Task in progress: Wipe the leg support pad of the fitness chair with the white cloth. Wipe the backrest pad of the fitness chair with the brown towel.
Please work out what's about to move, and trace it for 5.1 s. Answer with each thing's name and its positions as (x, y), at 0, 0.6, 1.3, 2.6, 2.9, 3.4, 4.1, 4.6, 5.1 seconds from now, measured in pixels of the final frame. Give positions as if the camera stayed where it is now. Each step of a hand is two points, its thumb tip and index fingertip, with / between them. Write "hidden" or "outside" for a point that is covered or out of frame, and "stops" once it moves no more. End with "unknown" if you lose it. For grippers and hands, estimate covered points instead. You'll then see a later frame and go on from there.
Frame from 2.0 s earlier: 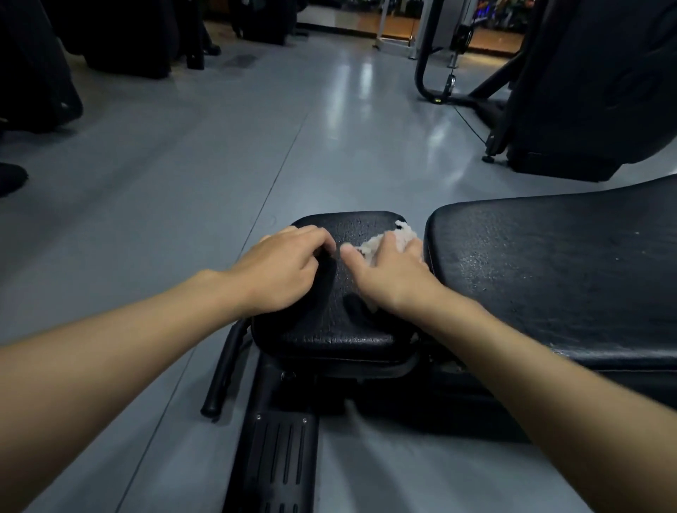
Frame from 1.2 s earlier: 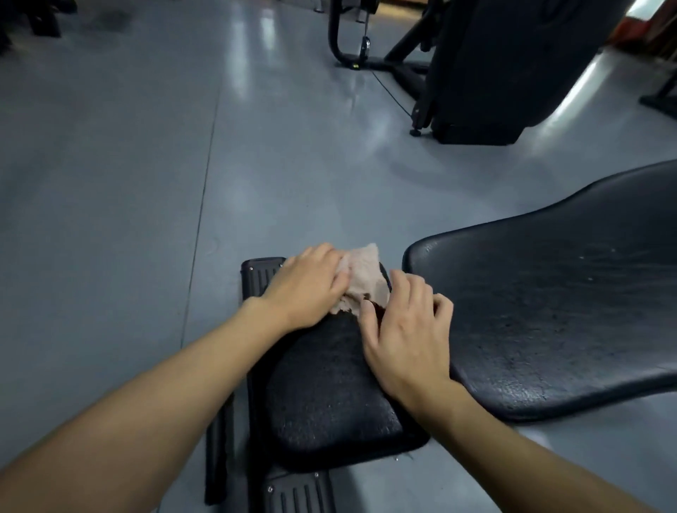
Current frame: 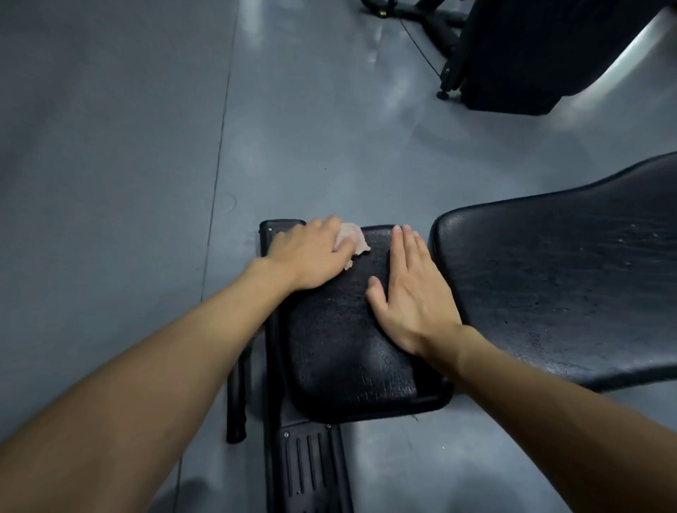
white cloth: (349, 239) (301, 335) (338, 369) (656, 167) hidden hidden hidden hidden hidden
left hand: (348, 237)/(334, 229) (311, 340)/(282, 327) (362, 384)/(301, 355) (648, 100)/(637, 108) unknown
right hand: (375, 276)/(398, 229) (334, 307)/(325, 263) (368, 313)/(336, 290) (646, 129)/outside unknown

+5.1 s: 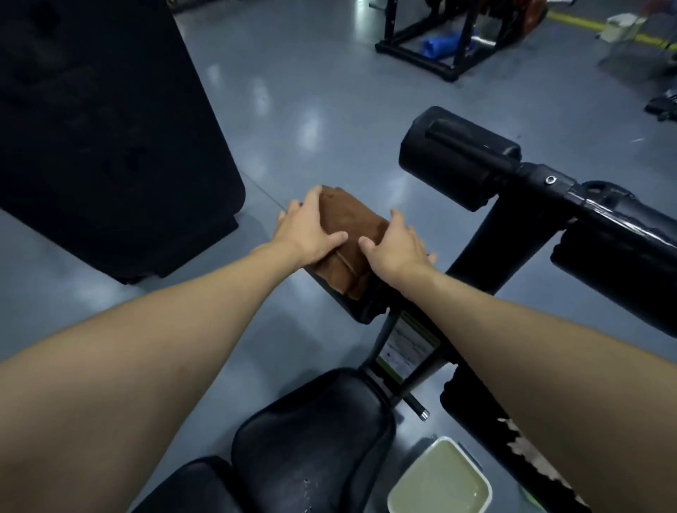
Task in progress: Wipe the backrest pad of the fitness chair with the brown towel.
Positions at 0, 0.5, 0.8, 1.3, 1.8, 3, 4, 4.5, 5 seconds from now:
brown towel: (348, 238) (312, 276) (298, 389) (322, 452) (327, 425) (351, 461) (334, 488) (297, 414) (319, 474)
left hand: (348, 233)/(318, 191) (303, 274)/(289, 266) (289, 382)/(273, 380) (266, 491)/(267, 470) (322, 505)/(294, 453) outside/(289, 473) outside/(279, 492) outside/(271, 493) outside/(264, 505)
right hand: (362, 234)/(393, 210) (320, 277)/(338, 248) (308, 395)/(321, 357) (289, 484)/(291, 431) (309, 443)/(309, 405) (331, 491)/(329, 451) outside/(309, 475) (271, 442)/(274, 411) (290, 511)/(281, 477)

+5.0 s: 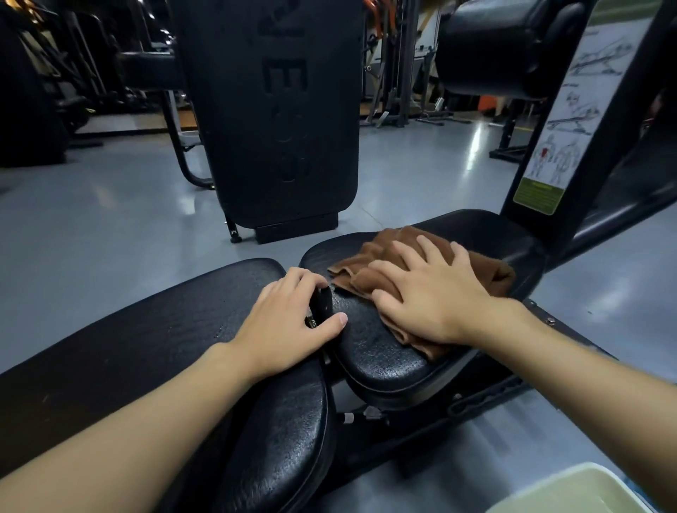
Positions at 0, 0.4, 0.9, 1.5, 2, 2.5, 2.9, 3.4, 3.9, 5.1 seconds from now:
brown towel: (418, 280) (394, 273) (379, 268) (374, 274) (381, 293) (372, 282) (368, 247) (388, 248) (377, 268) (456, 260)
left hand: (346, 315)/(332, 289) (342, 327)/(322, 279) (339, 325)/(312, 281) (306, 322)/(302, 269) (305, 324)/(305, 275) (322, 337)/(309, 284) (323, 330)/(313, 279) (335, 328)/(318, 276) (338, 326)/(314, 278) (365, 339)/(336, 282)
right hand: (372, 287)/(366, 261) (350, 274)/(349, 253) (339, 274)/(342, 255) (321, 279)/(322, 254) (326, 304)/(324, 274) (321, 289)/(324, 261) (341, 245)/(345, 238) (360, 245)/(356, 238) (334, 278)/(338, 255) (415, 262)/(419, 239)

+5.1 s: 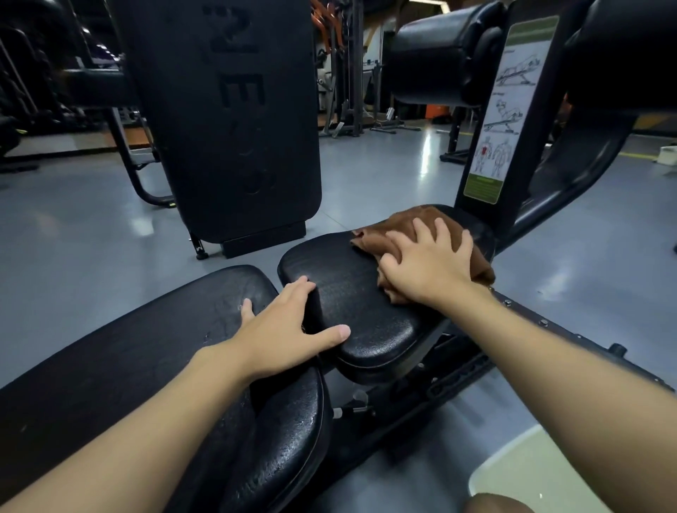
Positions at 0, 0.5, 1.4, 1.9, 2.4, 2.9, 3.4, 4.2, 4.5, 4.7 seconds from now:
brown towel: (421, 249) (418, 268) (451, 261) (458, 246) (448, 232) (462, 235) (434, 216) (426, 206) (433, 216) (426, 212)
left hand: (349, 324)/(316, 278) (353, 317)/(334, 264) (376, 302)/(370, 270) (399, 299)/(378, 259) (413, 289)/(389, 244) (411, 289)/(387, 245) (408, 289)/(388, 247) (380, 195)/(389, 182) (421, 203)/(441, 191) (420, 204)/(433, 201)
right hand: (386, 253)/(387, 233) (393, 266)/(393, 243) (422, 265)/(451, 234) (431, 244)/(459, 220) (430, 223)/(438, 202) (446, 233)/(448, 212) (421, 214)/(419, 205) (419, 212)/(422, 207) (427, 217)/(428, 212) (433, 202)/(433, 203)

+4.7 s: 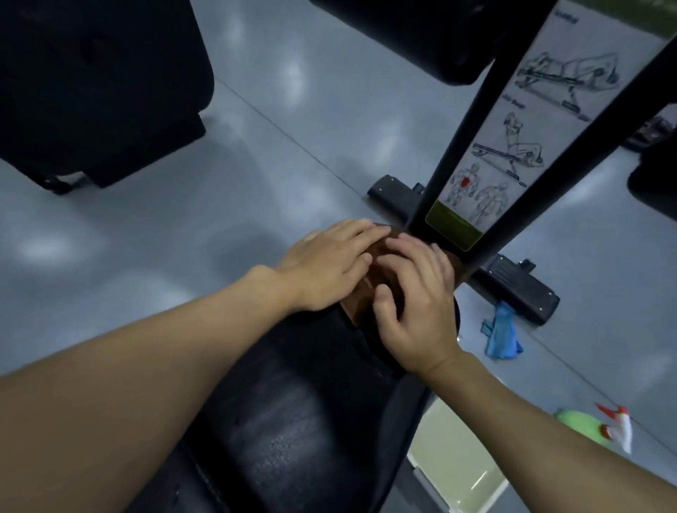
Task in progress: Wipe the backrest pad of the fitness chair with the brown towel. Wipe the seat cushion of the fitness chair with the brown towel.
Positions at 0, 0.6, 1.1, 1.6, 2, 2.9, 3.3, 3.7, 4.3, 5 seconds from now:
brown towel: (376, 273) (339, 278) (322, 287) (258, 319) (226, 331) (226, 357) (238, 388) (279, 455) (263, 407) outside
left hand: (366, 254)/(382, 228) (351, 251)/(355, 227) (338, 271)/(321, 237) (273, 296)/(259, 278) (232, 339)/(182, 316) (241, 395)/(206, 377) (286, 421)/(231, 383) (313, 506)/(282, 464) (305, 438)/(277, 395) outside
right hand: (387, 281)/(385, 261) (378, 293)/(390, 257) (373, 293)/(383, 258) (302, 315)/(309, 281) (270, 377)/(268, 329) (250, 381)/(264, 383) (263, 399)/(250, 357) (276, 410)/(290, 389) (339, 426)/(304, 358) outside

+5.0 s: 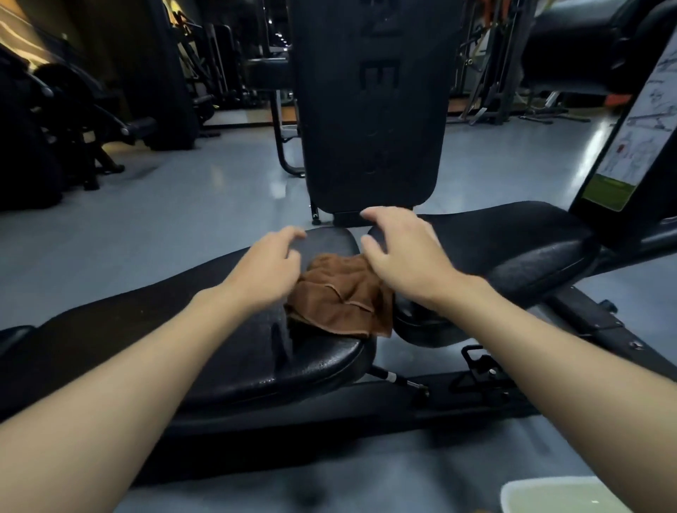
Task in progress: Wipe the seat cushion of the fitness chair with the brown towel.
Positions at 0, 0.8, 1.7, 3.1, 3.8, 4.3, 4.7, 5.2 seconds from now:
brown towel: (341, 295) (338, 306) (331, 305) (298, 333) (322, 238) (287, 319) (279, 331) (300, 243)
left hand: (289, 254)/(303, 237) (277, 333)/(279, 291) (247, 330)/(260, 285) (211, 323)/(251, 273) (212, 331)/(250, 281) (208, 330)/(251, 280) (192, 335)/(228, 279) (189, 335)/(229, 283)
right hand: (362, 232)/(361, 209) (303, 304)/(311, 273) (278, 326)/(309, 277) (232, 343)/(281, 296) (287, 240)/(302, 224) (231, 328)/(260, 289) (218, 336)/(251, 296) (264, 249)/(278, 232)

